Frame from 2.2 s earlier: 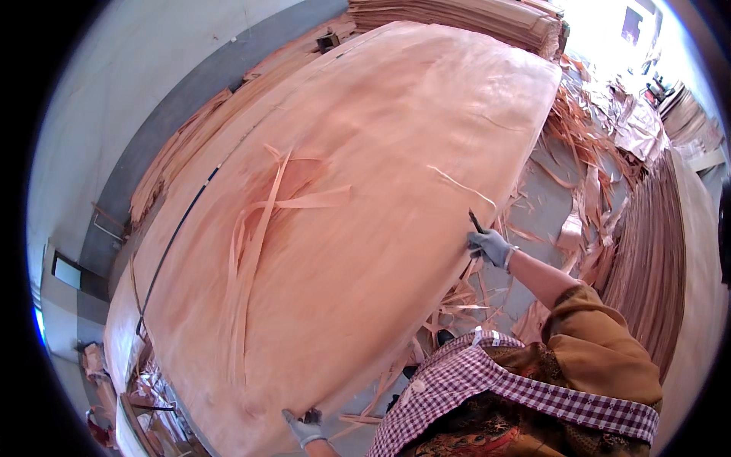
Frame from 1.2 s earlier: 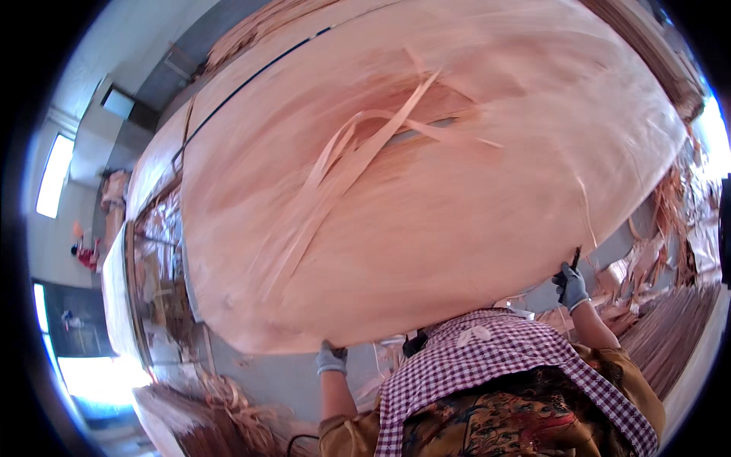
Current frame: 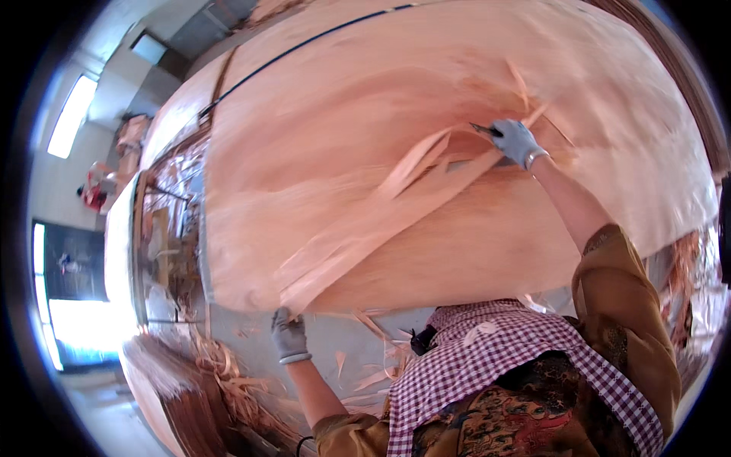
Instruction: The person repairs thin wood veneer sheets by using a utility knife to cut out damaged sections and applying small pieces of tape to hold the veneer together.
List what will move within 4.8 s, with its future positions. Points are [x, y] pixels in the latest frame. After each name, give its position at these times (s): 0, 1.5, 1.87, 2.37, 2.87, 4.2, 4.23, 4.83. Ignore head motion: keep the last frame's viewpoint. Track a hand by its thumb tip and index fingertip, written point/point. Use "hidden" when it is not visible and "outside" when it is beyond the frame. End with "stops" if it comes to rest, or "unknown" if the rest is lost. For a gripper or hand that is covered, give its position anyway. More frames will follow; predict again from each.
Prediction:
black utility knife: [487, 130] [551, 169] [544, 179] [500, 171] [389, 188] [408, 198] [417, 199] [460, 195]
long split veneer strip: [405, 200] [472, 155] [466, 174] [470, 174] [482, 173] stops
left hand: [280, 309]/[281, 310] [368, 169]/[367, 164] [371, 211]/[368, 203] [378, 212]/[373, 207] [382, 206]/[379, 208] [379, 205]/[374, 199] [380, 204]/[374, 198] [432, 192]/[423, 171]
right hand: [494, 130]/[496, 130] [558, 174]/[557, 166] [555, 182]/[554, 172] [511, 180]/[514, 178] [393, 192]/[407, 191] [437, 207]/[432, 198] [445, 207]/[440, 199] [483, 197]/[476, 192]

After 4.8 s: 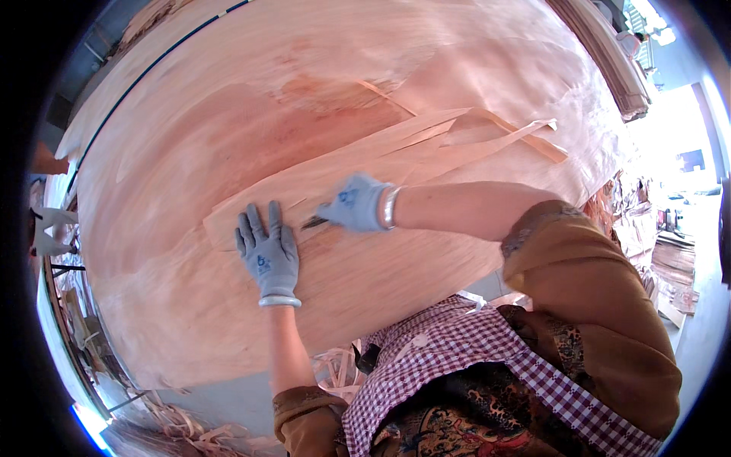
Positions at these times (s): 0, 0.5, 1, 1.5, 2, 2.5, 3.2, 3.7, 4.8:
black utility knife: [315, 222] [433, 162] [357, 151] [232, 232] [311, 164] [358, 123] [310, 181] [276, 197] [338, 175]
long split veneer strip: [348, 169] [348, 169] [348, 169] [348, 169] [348, 169] [346, 156] [329, 165] [346, 160] [346, 160]
right hand: [342, 217]/[334, 212] [451, 159]/[441, 155] [376, 154]/[377, 149] [250, 219]/[251, 212] [331, 159]/[333, 149] [371, 136]/[374, 133] [322, 184]/[328, 178] [298, 191]/[301, 187] [368, 174]/[366, 170]

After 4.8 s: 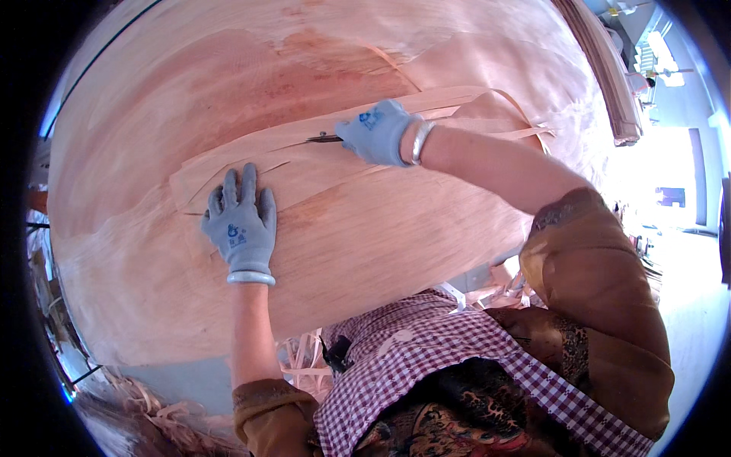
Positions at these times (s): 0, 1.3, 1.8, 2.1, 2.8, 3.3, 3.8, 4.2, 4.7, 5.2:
black utility knife: [327, 139] [462, 148] [421, 92] [458, 245] [355, 175] [613, 129] [430, 337] [418, 338] [426, 307] [383, 351]
long split veneer strip: [326, 128] [326, 128] [358, 107] [351, 190] [351, 159] [565, 222] [533, 258] stops
white perforated tape strip: hidden hidden hidden hidden hidden hidden hidden hidden [394, 352] [378, 369]
left hand: [263, 194]/[249, 167] [255, 195]/[243, 169] [250, 194]/[238, 168] [256, 191]/[240, 170] [250, 189]/[237, 169] [243, 186]/[232, 163] [240, 186]/[233, 160] [233, 183]/[230, 160] [224, 179]/[224, 154] [226, 170]/[226, 145]
right hand: [360, 143]/[358, 138] [462, 165]/[456, 155] [434, 105]/[429, 93] [471, 258]/[477, 246] [380, 183]/[376, 173] [613, 141]/[623, 120] [433, 360]/[420, 353] [417, 374]/[398, 355] [421, 329]/[414, 326] [380, 363]/[368, 348]

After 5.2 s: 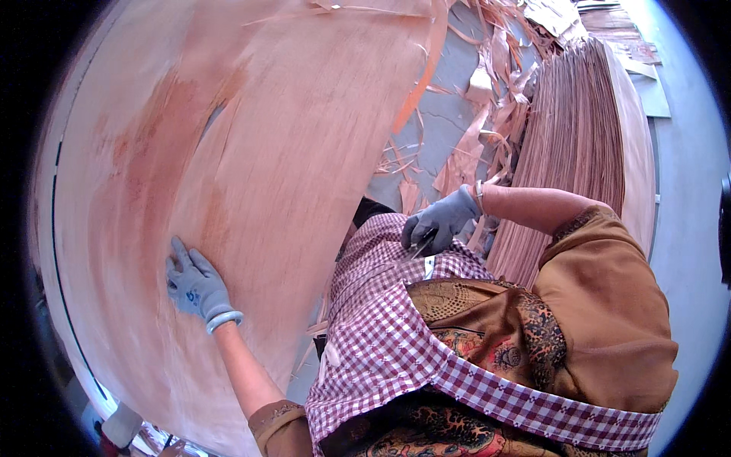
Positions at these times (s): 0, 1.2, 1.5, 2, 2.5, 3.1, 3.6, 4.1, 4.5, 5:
black utility knife: [423, 243] [422, 173] [455, 175] [267, 189] [235, 253] [218, 267] [191, 262] [185, 257] [184, 269] [183, 196]
white perforated tape strip: [429, 263] [399, 183] [449, 188] [234, 231] [235, 285] [216, 291] [194, 288] [199, 271] [202, 273] [204, 227]
left hand: [191, 252]/[174, 240] [178, 243]/[163, 234] [180, 242]/[164, 234] [179, 247]/[162, 242] [205, 301]/[218, 272] [196, 315]/[197, 312] [165, 316]/[170, 313] [166, 295]/[165, 299] [193, 298]/[174, 287] [187, 300]/[167, 288]
right hand: [428, 255]/[410, 253] [414, 189]/[417, 188] [449, 191]/[450, 189] [275, 232]/[247, 217] [246, 281]/[237, 277] [231, 290]/[220, 279] [198, 278]/[206, 276] [196, 268]/[205, 265] [195, 278]/[202, 271] [191, 220]/[200, 216]

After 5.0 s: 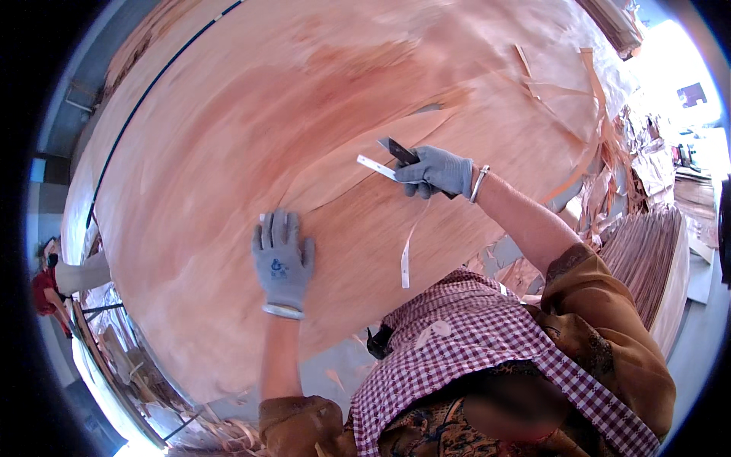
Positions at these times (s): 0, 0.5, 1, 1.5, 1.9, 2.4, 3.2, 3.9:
black utility knife: [401, 152] [408, 164] [384, 212] [315, 147] [320, 160] [420, 114] [390, 145] [584, 254]
white perforated tape strip: [413, 194] [435, 207] [422, 249] [363, 194] [358, 209] [437, 174] [401, 194] [575, 248]
left hand: [307, 240]/[293, 212] [376, 196]/[370, 170] [376, 199]/[371, 174] [326, 200]/[308, 175] [310, 188]/[306, 165] [373, 178]/[368, 149] [388, 174]/[385, 148] [420, 137]/[417, 117]
right hand: [396, 178]/[399, 181] [405, 186]/[413, 187] [382, 222]/[378, 220] [316, 163]/[322, 156] [337, 173]/[342, 173] [414, 134]/[410, 131] [403, 163]/[405, 159] [578, 256]/[576, 244]

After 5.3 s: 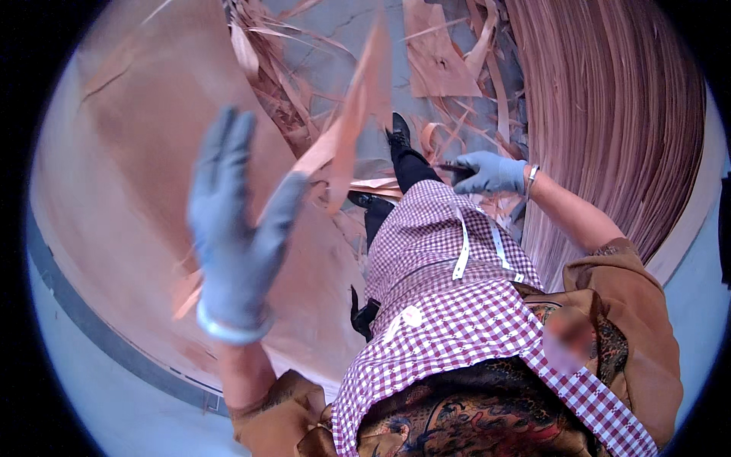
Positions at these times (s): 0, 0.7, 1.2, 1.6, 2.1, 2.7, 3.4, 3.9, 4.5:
black utility knife: [456, 170] [379, 176] [356, 192] outside outside hidden hidden [62, 166] [75, 163]
tapered veneer strip: hidden [347, 121] [366, 149] [372, 24] outside outside [135, 144] [132, 191] [143, 181]
right hand: [456, 192]/[461, 183] [382, 183]/[382, 184] [360, 198]/[360, 199] [372, 2]/[359, 2] outside outside unknown

